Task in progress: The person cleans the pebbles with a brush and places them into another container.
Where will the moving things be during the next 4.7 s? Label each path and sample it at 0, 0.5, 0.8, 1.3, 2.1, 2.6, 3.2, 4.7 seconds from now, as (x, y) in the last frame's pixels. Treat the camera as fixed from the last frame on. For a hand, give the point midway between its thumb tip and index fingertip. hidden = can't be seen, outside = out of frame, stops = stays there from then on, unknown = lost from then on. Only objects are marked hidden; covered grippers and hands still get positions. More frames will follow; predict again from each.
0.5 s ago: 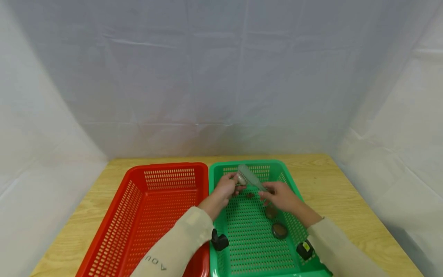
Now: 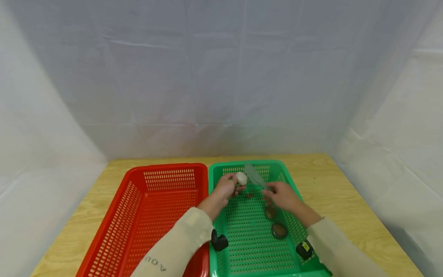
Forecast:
pale green brush: (256, 177) (255, 173) (250, 177) (250, 179) (257, 172) (247, 179) (253, 178) (256, 174)

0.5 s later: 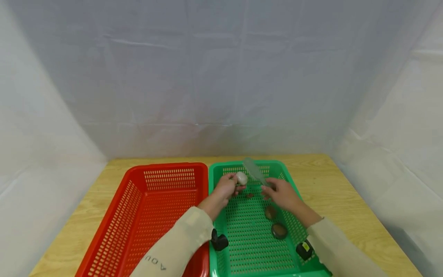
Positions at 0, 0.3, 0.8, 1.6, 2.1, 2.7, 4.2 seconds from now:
pale green brush: (255, 172) (250, 176) (250, 178) (257, 171) (247, 179) (253, 177) (256, 174)

